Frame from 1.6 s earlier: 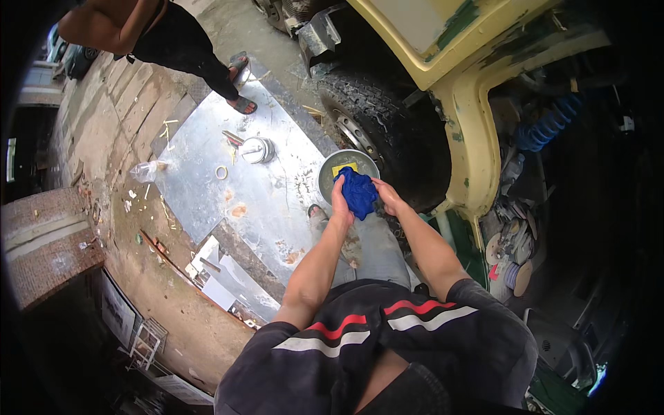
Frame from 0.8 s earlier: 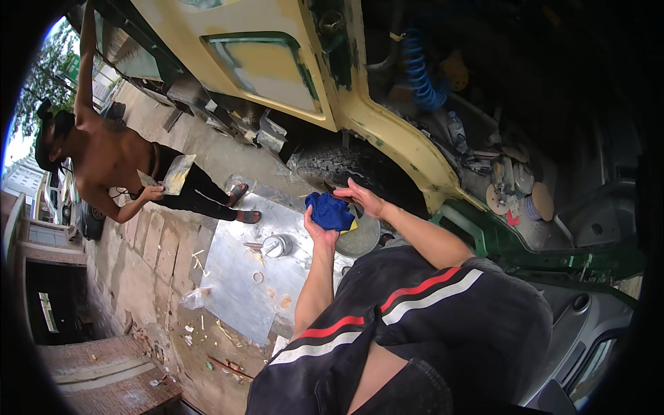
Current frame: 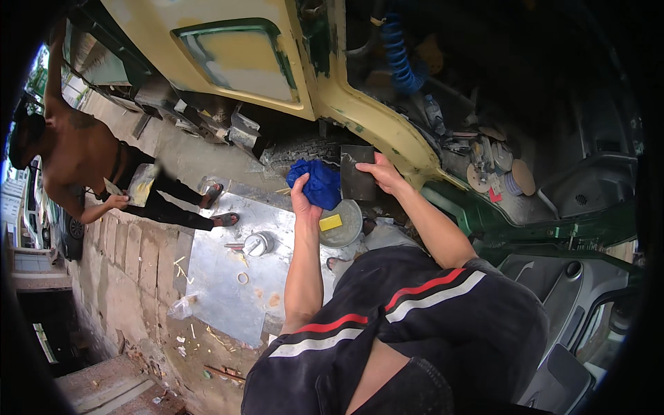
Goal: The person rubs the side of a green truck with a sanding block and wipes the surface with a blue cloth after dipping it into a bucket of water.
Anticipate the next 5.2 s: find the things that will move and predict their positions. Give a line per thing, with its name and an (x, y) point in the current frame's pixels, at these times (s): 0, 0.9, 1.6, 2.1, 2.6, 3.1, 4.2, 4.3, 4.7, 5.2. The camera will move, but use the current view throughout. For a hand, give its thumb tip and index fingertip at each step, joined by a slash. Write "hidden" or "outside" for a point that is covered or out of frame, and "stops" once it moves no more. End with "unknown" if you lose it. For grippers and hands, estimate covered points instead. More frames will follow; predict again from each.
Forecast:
blue cloth: (316, 184) (341, 99) (319, 211) (326, 187) (346, 113) (348, 113) (352, 113) (352, 113) (353, 113) (328, 184)
dark sandpaper sheet: (357, 172) (404, 145) (397, 109) (392, 106) (368, 90) (367, 86) (368, 88) (374, 91) stops
left hand: (306, 174)/(313, 165) (351, 101)/(338, 93) (305, 215)/(305, 208) (319, 190)/(317, 183) (358, 116)/(342, 109) (364, 119)/(343, 110) (367, 115)/(345, 110) (367, 115)/(345, 110) (365, 118)/(344, 110) (333, 183)/(322, 182)
right hand: (356, 166)/(354, 159) (403, 149)/(405, 139) (392, 110)/(397, 104) (387, 104)/(394, 99) (362, 93)/(374, 89) (365, 93)/(377, 89) stops

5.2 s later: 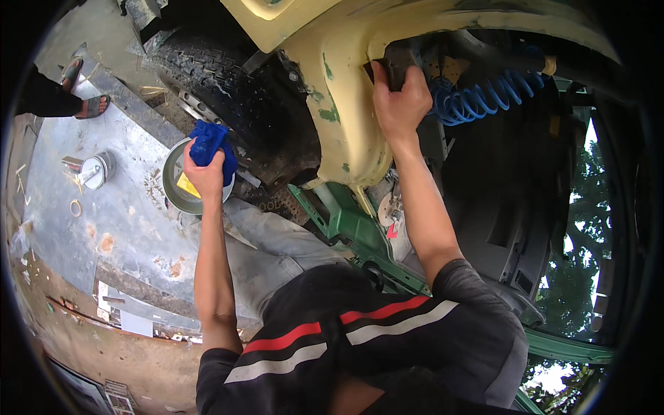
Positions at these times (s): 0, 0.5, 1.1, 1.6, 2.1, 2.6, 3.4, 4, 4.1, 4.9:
blue cloth: (211, 146) (203, 184) (199, 187) (191, 187) (194, 186) (195, 188) (199, 186) (192, 189) (192, 189) (199, 186)
dark sandpaper sheet: (391, 68) (397, 105) (397, 97) (396, 125) (391, 94) (390, 61) (392, 74) (395, 48) (399, 47) (394, 53)
left hand: (219, 148)/(203, 138) (198, 176)/(187, 176) (196, 178)/(186, 183) (191, 183)/(181, 192) (194, 186)/(181, 192) (196, 188)/(184, 192) (201, 188)/(188, 191) (192, 194)/(181, 193) (192, 193)/(182, 192) (197, 190)/(191, 186)
right hand: (377, 66)/(395, 72) (381, 87)/(401, 97) (382, 83)/(403, 95) (384, 106)/(403, 119) (378, 90)/(397, 92) (373, 67)/(391, 65) (376, 63)/(396, 67) (381, 41)/(397, 56) (380, 42)/(396, 56) (376, 47)/(394, 56)

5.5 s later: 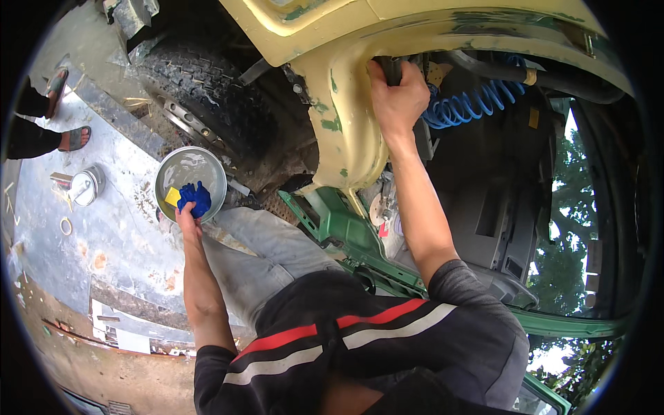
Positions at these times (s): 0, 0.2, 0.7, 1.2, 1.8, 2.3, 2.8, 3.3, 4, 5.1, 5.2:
blue cloth: (194, 199) (194, 197) (190, 196) (192, 195) (190, 193) (198, 188) (207, 176) (307, 153) (277, 137) hidden hidden
dark sandpaper sheet: (389, 70) (391, 70) (394, 63) (403, 65) (395, 64) (389, 60) (396, 60) (318, 112) (335, 96) (334, 178) (340, 183)
left hand: (192, 201)/(186, 199) (191, 198)/(185, 197) (189, 198)/(182, 195) (190, 199)/(184, 196) (188, 198)/(184, 187) (192, 197)/(192, 182) (199, 189)/(194, 156) (302, 159)/(296, 103) (290, 160)/(285, 86) unknown
right hand: (377, 59)/(393, 66) (377, 58)/(395, 66) (383, 54)/(400, 64) (383, 55)/(398, 67) (387, 51)/(400, 58) (375, 47)/(394, 62) (378, 53)/(393, 67) (303, 117)/(298, 101) (321, 105)/(329, 70) (330, 181)/(337, 175) (336, 182)/(342, 177)

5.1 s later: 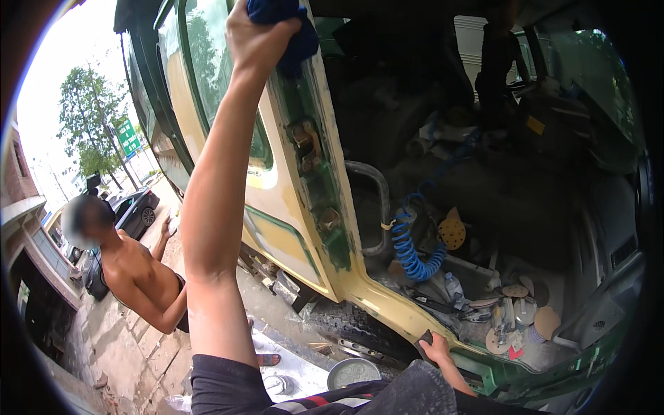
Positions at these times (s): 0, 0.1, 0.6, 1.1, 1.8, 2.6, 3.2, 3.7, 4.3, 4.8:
blue cloth: (286, 26) (302, 24) (339, 126) (358, 238) (303, 299) (306, 247) (304, 248) (300, 293) (285, 364) (261, 372)
dark sandpaper sheet: (424, 340) (432, 341) (425, 331) (395, 280) (372, 218) (367, 220) (370, 219) (375, 250) (374, 251) (378, 208)
left hand: (299, 18)/outside outside (346, 135)/(330, 107) (362, 248)/(352, 220) (310, 300)/(302, 279) (303, 242)/(301, 223) (294, 237)/(303, 230) (309, 303)/(309, 291) (289, 364)/(281, 354) (262, 370)/(255, 363)
right hand: (419, 342)/(428, 338) (425, 342)/(434, 337) (421, 323)/(429, 316) (395, 264)/(397, 261) (364, 215)/(376, 219) (359, 219)/(375, 229) (360, 218)/(379, 226) (367, 236)/(385, 244) (367, 235)/(387, 240) (363, 209)/(383, 215)

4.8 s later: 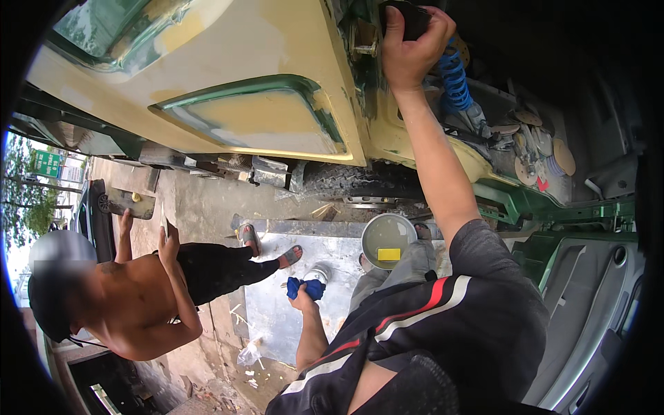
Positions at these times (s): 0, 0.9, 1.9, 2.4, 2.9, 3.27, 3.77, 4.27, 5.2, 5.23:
blue cloth: (305, 288) (309, 277) (319, 268) (325, 266) (327, 266) (334, 263) (340, 267) (343, 266) stops
dark sandpaper sheet: (407, 20) (393, 53) (398, 113) (396, 113) (397, 120) (395, 119) (403, 116) (405, 127) (406, 116) (406, 119)
left hand: (305, 286)/(293, 282) (307, 271)/(299, 270) (320, 263)/(311, 260) (325, 261)/(317, 257) (327, 262)/(319, 255) (333, 260)/(325, 253) (339, 262)/(331, 256) (344, 261)/(336, 255) stops
right hand: (382, 24)/(415, 29) (377, 51)/(411, 53) (389, 105)/(403, 106) (392, 115)/(401, 111) (395, 122)/(405, 122) (400, 123)/(405, 119) (399, 113)/(407, 112) (399, 125)/(413, 130) (403, 121)/(414, 119) (403, 123)/(415, 121)

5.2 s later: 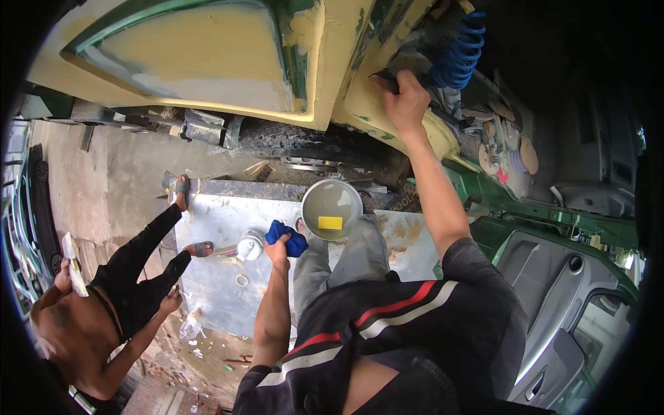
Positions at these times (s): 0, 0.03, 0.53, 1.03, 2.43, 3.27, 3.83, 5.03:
blue cloth: (286, 239) (287, 239) (288, 239) (286, 243) (336, 216) (337, 209) (322, 195) hidden
dark sandpaper sheet: (386, 80) (386, 84) (400, 60) (395, 87) (345, 200) (350, 180) (372, 196) hidden
left hand: (289, 236)/(279, 228) (288, 235)/(279, 228) (289, 234)/(279, 225) (284, 242)/(278, 234) (337, 214)/(332, 211) (353, 215)/(346, 197) (332, 203)/(323, 181) unknown
right hand: (381, 85)/(395, 86) (381, 87)/(395, 88) (384, 49)/(405, 63) (386, 77)/(397, 82) (350, 205)/(347, 196) (342, 194)/(339, 181) (375, 205)/(375, 192) (412, 272)/(413, 269)

